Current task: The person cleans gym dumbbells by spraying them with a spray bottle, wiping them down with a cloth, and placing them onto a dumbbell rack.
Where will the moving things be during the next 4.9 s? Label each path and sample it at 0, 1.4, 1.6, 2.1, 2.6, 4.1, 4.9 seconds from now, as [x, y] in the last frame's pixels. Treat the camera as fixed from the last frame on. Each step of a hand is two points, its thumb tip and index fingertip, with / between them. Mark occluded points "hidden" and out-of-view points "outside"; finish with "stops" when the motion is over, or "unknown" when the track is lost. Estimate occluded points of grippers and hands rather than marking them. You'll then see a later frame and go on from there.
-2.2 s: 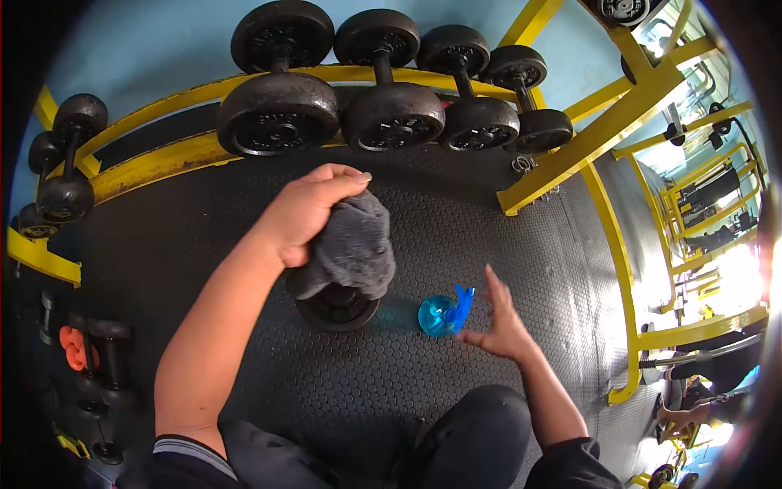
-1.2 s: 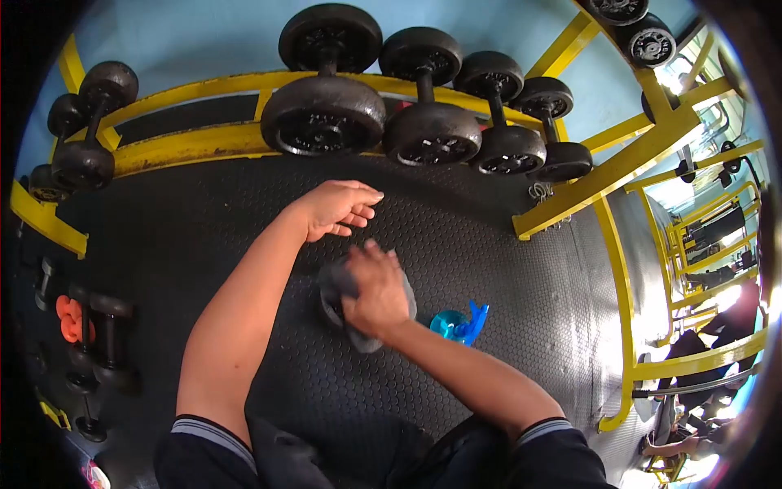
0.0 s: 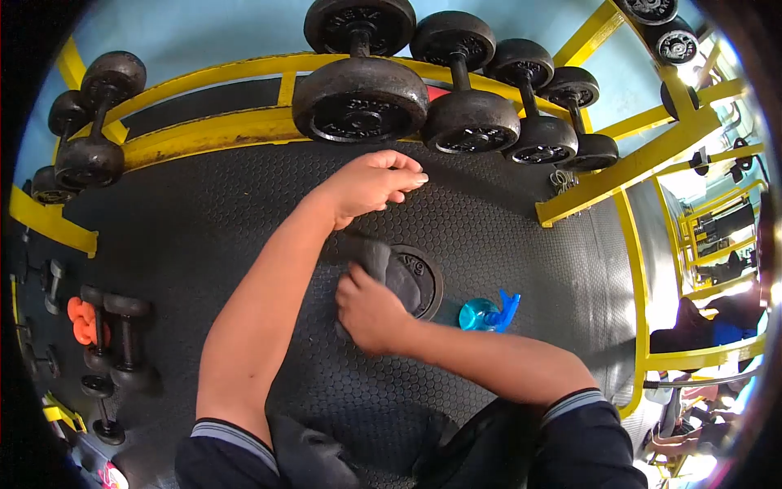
gray and blue cloth: [384, 279] [379, 340] [396, 349] [398, 343] [400, 337] [428, 317] [460, 318]
black dumbbell: [403, 284] [386, 333] [402, 330] [412, 324] [385, 314] [395, 308] [401, 309]
left hand: [424, 179]/[420, 177] [378, 350]/[368, 310] [399, 351]/[387, 298] [447, 329]/[441, 275] [362, 286]/[351, 304] [390, 298]/[367, 284] [401, 312]/[373, 290]
right hand: [362, 327]/[359, 308] [391, 351]/[377, 330] [382, 343]/[366, 338] [391, 290]/[373, 296] [374, 373]/[402, 325] [421, 347]/[430, 309] [462, 317]/[468, 295]

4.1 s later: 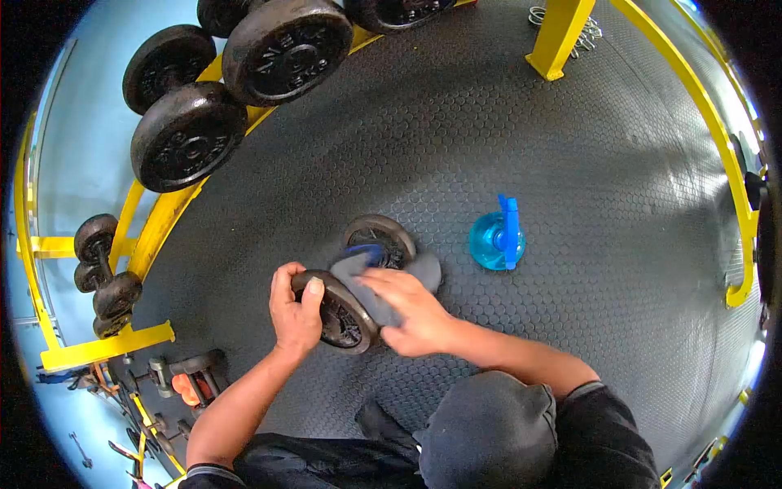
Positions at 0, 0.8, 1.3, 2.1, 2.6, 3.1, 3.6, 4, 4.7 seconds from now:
gray and blue cloth: [381, 284] [432, 268] [419, 256] [387, 231] [400, 244] [414, 295] [435, 351] [402, 353] [345, 267]
black dumbbell: [357, 281] [360, 284] [368, 281] [378, 296] [373, 320] [370, 315] [370, 315] [366, 315] [372, 292]
left hand: [318, 284]/[302, 274] [320, 301]/[301, 282] [323, 282]/[307, 275] [358, 336]/[332, 303] [344, 361]/[328, 344] [325, 355]/[314, 341] [334, 338]/[320, 316] [370, 298]/[366, 302] [288, 257]/[342, 264]
right hand: [392, 321]/[372, 276] [437, 264]/[428, 233] [398, 300]/[390, 279] [383, 284]/[384, 271] [376, 302]/[376, 290] [403, 323]/[408, 284] [431, 310]/[417, 314] [404, 309]/[387, 315] [322, 303]/[305, 262]

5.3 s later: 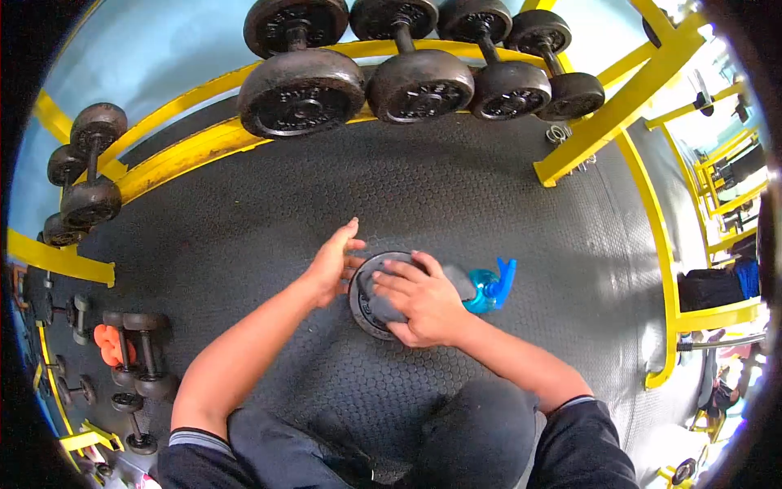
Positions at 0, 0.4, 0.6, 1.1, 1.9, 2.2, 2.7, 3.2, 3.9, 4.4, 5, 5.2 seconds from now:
gray and blue cloth: [422, 291] [409, 268] [423, 303] [403, 283] [435, 341] [447, 283] [432, 347] [485, 302] [382, 305] [380, 402] [327, 370] [326, 384]
black dumbbell: [387, 295] [387, 295] [387, 295] [387, 295] [387, 295] [387, 295] [387, 295] [387, 295] [390, 311] [389, 340] [384, 370] [384, 372]
left hand: [352, 220]/[366, 248] [345, 220]/[354, 242] [349, 226]/[354, 246] [339, 222]/[352, 247] [364, 224]/[368, 245] [371, 220]/[365, 234] [377, 223]/[368, 238] [462, 336]/[443, 239] [374, 302]/[372, 276] [369, 408]/[371, 376] [327, 380]/[332, 363] [330, 378]/[329, 363]
right hand: [397, 328]/[382, 292] [411, 296]/[402, 262] [406, 343]/[380, 312] [360, 320]/[346, 289] [429, 348]/[427, 319] [436, 321]/[438, 282] [427, 353]/[415, 325] [463, 270]/[454, 256] [383, 258]/[394, 258] [372, 331]/[367, 347] [374, 352]/[368, 362] [376, 354]/[370, 361]

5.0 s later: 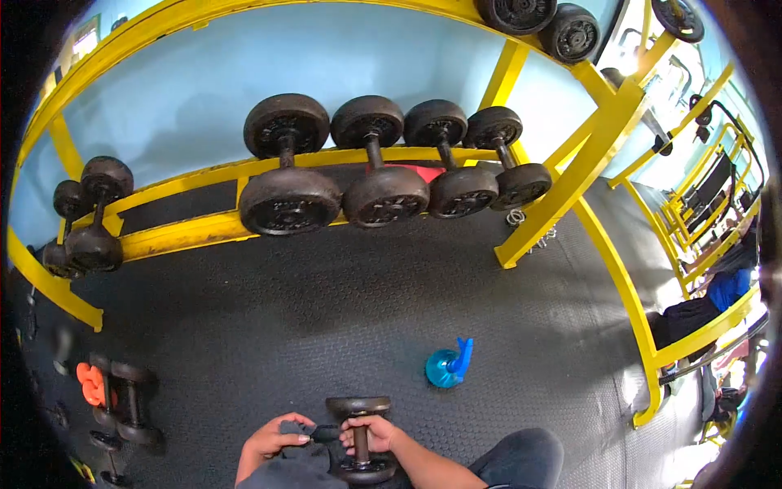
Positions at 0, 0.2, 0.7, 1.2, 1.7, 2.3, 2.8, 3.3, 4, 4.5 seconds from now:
gray and blue cloth: [308, 433] [307, 442] outside hidden hidden hidden hidden hidden hidden hidden
black dumbbell: [360, 439] [360, 442] [379, 447] outside hidden outside [110, 27] [105, 48] [103, 42] [103, 42]
left hand: [308, 441]/[312, 428] [310, 437]/[310, 426] outside unknown
right hand: [349, 422]/[345, 430] [352, 423]/[346, 430] [356, 442]/[358, 440] outside unknown

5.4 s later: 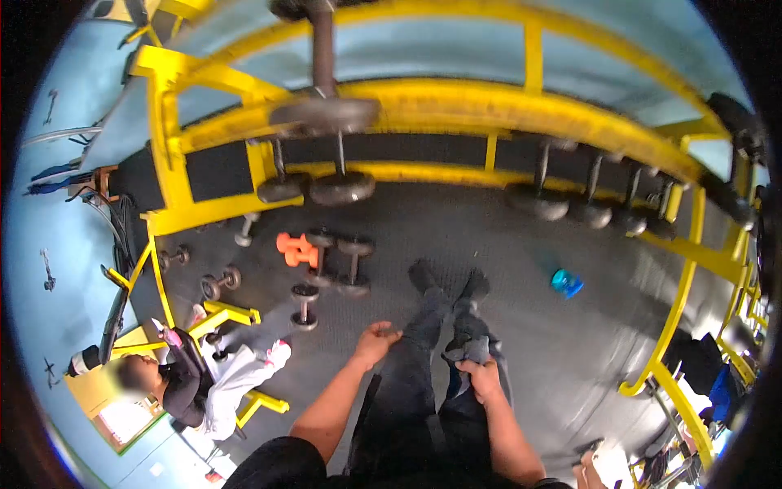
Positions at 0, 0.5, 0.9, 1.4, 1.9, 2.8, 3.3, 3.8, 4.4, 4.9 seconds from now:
blue spray bottle: [566, 284] [566, 284] [566, 284] [566, 284] [566, 284] [566, 284] [540, 360] [496, 373] [489, 358] [532, 326]
gray and blue cloth: [468, 356] [424, 338] [431, 342] [514, 369] [534, 357] [481, 349] [513, 358] [468, 392] [467, 358] [479, 347]
black 10 kg dumbbell: [354, 265] [357, 262] [378, 274] [493, 311] stops
left hand: [399, 334]/[387, 325] [369, 269]/[350, 263] [386, 273]/[380, 277] [489, 303]/[492, 307] [485, 292]/[494, 292] [489, 354]/[483, 344] [516, 364]/[517, 339] [478, 377]/[480, 382] [476, 354]/[467, 341] [487, 351]/[475, 332]
right hand: [459, 364]/[463, 353] [420, 346]/[428, 341] [428, 353]/[435, 346] [508, 378]/[513, 372] [531, 366]/[534, 360] [564, 293]/[575, 297] [550, 360]/[551, 362] [495, 367]/[501, 356] [485, 346]/[489, 335] [531, 325]/[549, 313]

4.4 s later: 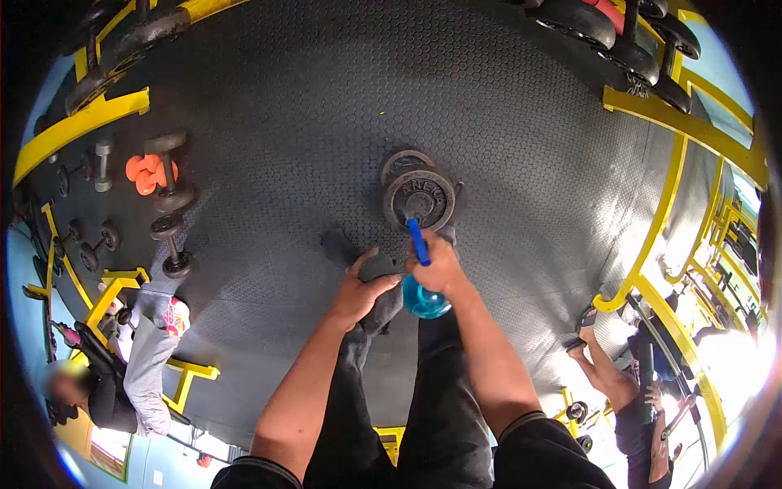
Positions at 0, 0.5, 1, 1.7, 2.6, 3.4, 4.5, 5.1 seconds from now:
blue spray bottle: [425, 281] [494, 219] [504, 158] stops
gray and blue cloth: [381, 289] [401, 263] [443, 264] [426, 204] [409, 178] [386, 155] [412, 220] [398, 250]
black 10 kg dumbbell: [417, 194] [417, 194] [417, 194] [417, 194] [417, 194] [417, 194] [408, 213] [406, 233]
left hand: [396, 280]/[378, 255] [417, 271]/[389, 236] [459, 271]/[438, 245] [364, 269]/[345, 255] [353, 291]/[341, 273] [305, 275]/[300, 262] [414, 258]/[401, 226] [384, 279]/[391, 269]
right hand: [413, 261]/[418, 239] [493, 216]/[523, 195] [502, 180]/[535, 169] [410, 231]/[405, 212] [369, 206]/[369, 193] [412, 169]/[401, 151] [426, 212]/[423, 204] [398, 249]/[404, 243]

